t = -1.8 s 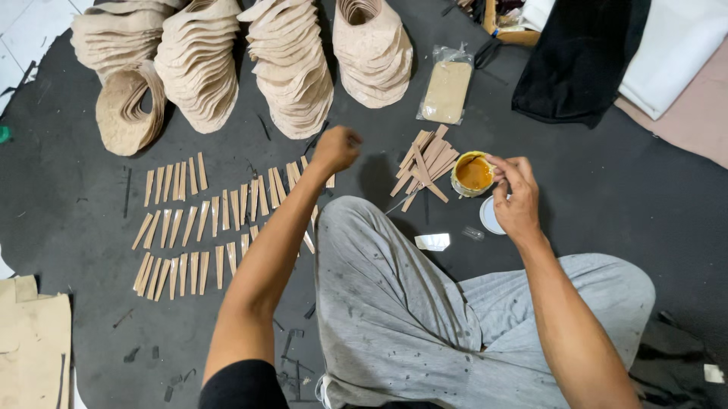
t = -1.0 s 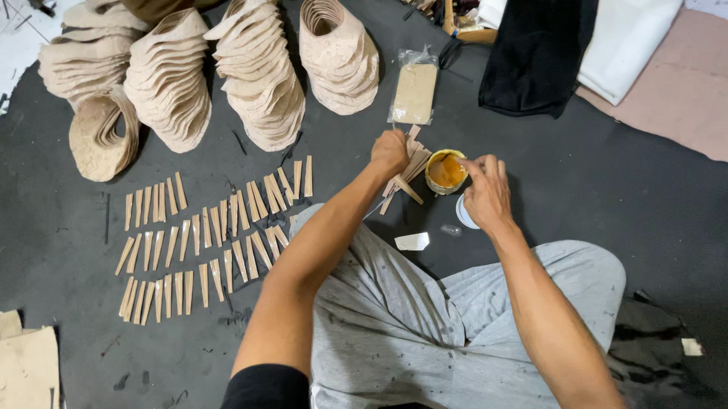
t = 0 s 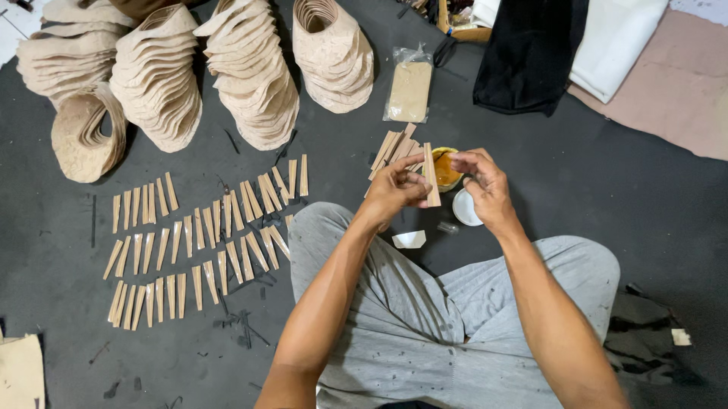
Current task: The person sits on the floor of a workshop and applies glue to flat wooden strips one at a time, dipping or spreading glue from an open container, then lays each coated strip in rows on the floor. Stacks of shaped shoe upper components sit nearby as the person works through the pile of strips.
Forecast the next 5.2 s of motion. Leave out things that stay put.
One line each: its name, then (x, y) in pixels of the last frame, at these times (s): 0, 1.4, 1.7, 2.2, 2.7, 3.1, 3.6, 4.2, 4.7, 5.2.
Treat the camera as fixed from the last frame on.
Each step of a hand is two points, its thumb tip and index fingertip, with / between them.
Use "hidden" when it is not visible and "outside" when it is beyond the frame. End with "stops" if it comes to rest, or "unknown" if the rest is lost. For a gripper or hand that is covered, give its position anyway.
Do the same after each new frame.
tapered wooden strip: (431, 174) (358, 147) (345, 140) (321, 107) (233, 68) (236, 117) (205, 109) stops
tapered wooden strip: (295, 117) (295, 117) (295, 117) (295, 117) (295, 117) (295, 117) (295, 117) (283, 119) (253, 79) (266, 84)
left hand: (427, 189)/(426, 159) (367, 164)/(370, 140) (349, 151)/(356, 133) (329, 119)/(331, 109) (242, 81)/(242, 74) (241, 119)/(243, 118) (241, 103)/(252, 99) (301, 110)/(305, 108) (273, 98)/(277, 91) (287, 105)/(288, 91)
right hand: (465, 181)/(452, 156) (393, 161)/(365, 141) (379, 160)/(354, 151) (356, 132)/(331, 125) (363, 110)/(337, 90) (357, 113)/(332, 92) (346, 109)/(324, 90) (328, 100)/(310, 81) (325, 122)/(312, 105) (329, 119)/(322, 112)

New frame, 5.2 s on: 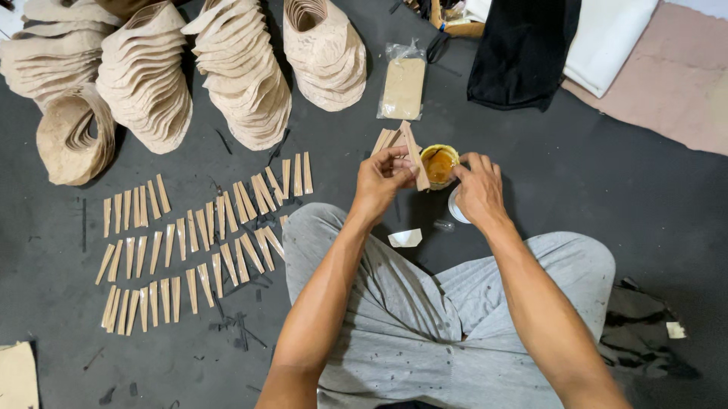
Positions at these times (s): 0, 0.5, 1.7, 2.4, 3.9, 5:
tapered wooden strip: (415, 157) (439, 179) (423, 157) (431, 167) (314, 175) (312, 176)
left hand: (414, 170)/(411, 150) (435, 191)/(435, 157) (418, 170)/(418, 146) (423, 168)/(426, 150) (311, 167)/(312, 165) (392, 151)/(388, 146)
right hand: (461, 184)/(450, 174) (468, 182)/(450, 153) (474, 185)/(449, 173) (468, 190)/(437, 170) (466, 186)/(441, 163) (466, 186)/(447, 163)

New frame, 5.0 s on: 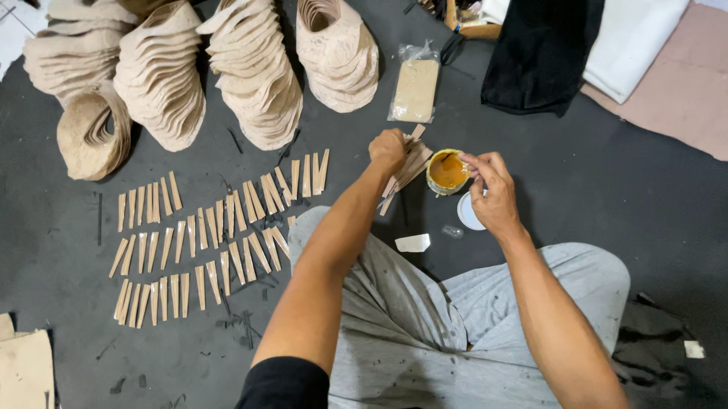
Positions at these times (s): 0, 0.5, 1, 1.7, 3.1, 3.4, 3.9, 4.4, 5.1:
tapered wooden strip: (407, 140) (416, 139) (418, 170) (438, 167) (421, 151) (440, 169) (420, 149) (434, 159) (427, 154)
left hand: (404, 144)/(400, 139) (407, 135)/(428, 130) (410, 167)/(415, 153) (432, 177)/(435, 165) (415, 160)/(416, 140) (431, 174)/(439, 156) (413, 157)/(415, 137) (426, 165)/(433, 144) (419, 160)/(422, 140)
right hand: (480, 180)/(461, 155) (472, 188)/(452, 163) (461, 181)/(450, 176) (443, 185)/(467, 131) (462, 187)/(438, 185) (472, 176)/(445, 148) (460, 174)/(432, 166) (466, 172)/(439, 160) (464, 172)/(433, 164)

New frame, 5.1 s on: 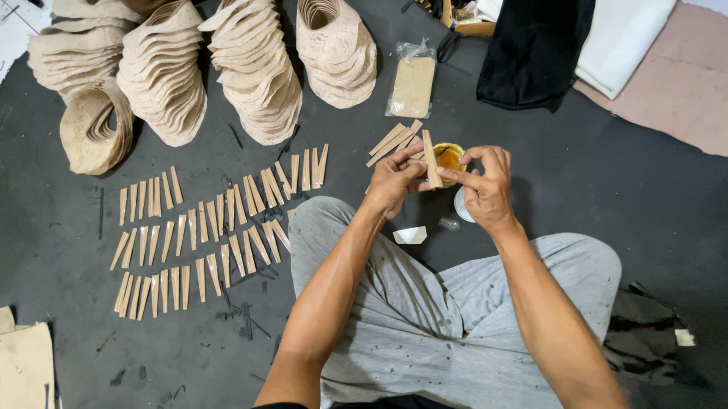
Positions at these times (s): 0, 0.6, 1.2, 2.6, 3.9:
tapered wooden strip: (431, 159) (399, 138) (328, 160) stops
tapered wooden strip: (387, 139) (387, 139) (387, 139) (393, 128) (441, 189)
left hand: (423, 165)/(425, 144) (394, 143)/(394, 128) (325, 155)/(328, 154) (402, 145)/(387, 130) (436, 192)/(438, 188)
right hand: (467, 176)/(437, 168) (462, 186)/(438, 181) (473, 177)/(450, 154) (472, 170)/(452, 147) (441, 163)/(452, 129)

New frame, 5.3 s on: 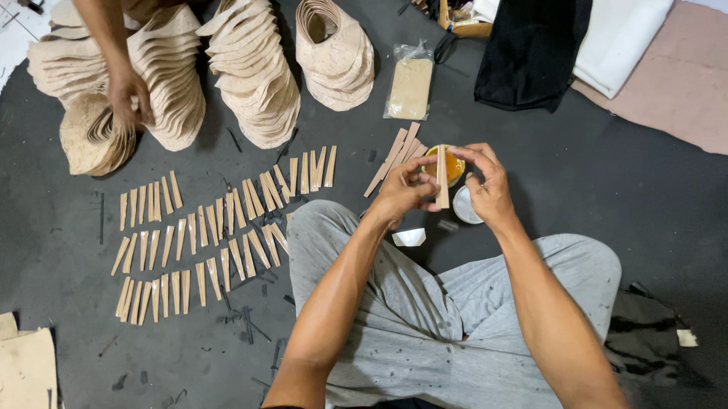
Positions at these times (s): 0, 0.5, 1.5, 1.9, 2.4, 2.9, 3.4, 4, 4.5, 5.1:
tapered wooden strip: (441, 177) (429, 162) (433, 169) (440, 178) (424, 157) (413, 154) (441, 181) (340, 148) (336, 153) (337, 154)
left hand: (436, 189)/(440, 158) (423, 172)/(422, 146) (429, 183)/(428, 151) (434, 189)/(437, 159) (418, 169)/(416, 144) (408, 163)/(405, 140) (432, 181)/(442, 164) (337, 153)/(328, 146) (332, 140)/(327, 143) (392, 168)/(385, 151)
right hand: (474, 180)/(451, 152) (467, 183)/(439, 173) (473, 182)/(450, 159) (468, 182)/(440, 164) (460, 187)/(432, 184) (453, 180)/(425, 175) (474, 167)/(449, 150) (480, 168)/(459, 136) (474, 167)/(454, 137) (473, 169)/(454, 140)

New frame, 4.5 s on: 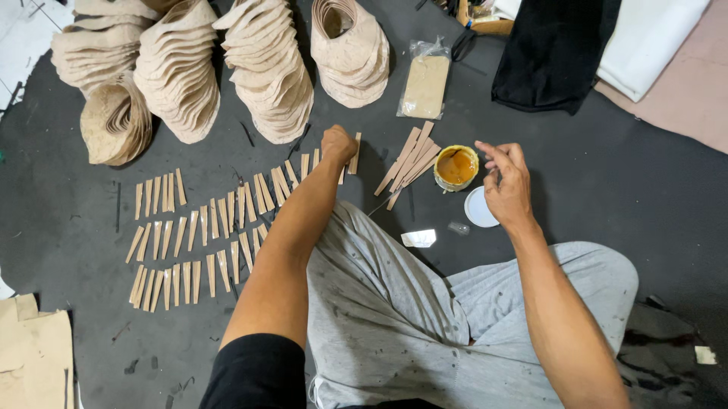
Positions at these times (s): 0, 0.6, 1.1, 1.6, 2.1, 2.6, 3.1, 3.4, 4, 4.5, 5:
tapered wooden strip: hidden hidden hidden (441, 162) (432, 145) (441, 154) (465, 183) (461, 175) (448, 162) (444, 157) (412, 129)
left hand: (351, 140)/(346, 142) (410, 170)/(404, 152) (408, 157)/(395, 137) (449, 171)/(442, 151) (433, 159)/(435, 143) (438, 171)/(436, 145) (458, 201)/(462, 163) (454, 192)/(456, 156) (442, 173)/(441, 146) (437, 165)/(436, 141) (409, 140)/(405, 119)
right hand: (496, 174)/(477, 142) (495, 176)/(477, 145) (492, 174)/(476, 146) (455, 183)/(467, 140) (482, 188)/(462, 163) (485, 187)/(475, 186) (494, 181)/(474, 155) (491, 187)/(464, 172) (493, 187)/(467, 177) (488, 189)/(459, 174) (487, 187)/(460, 174)

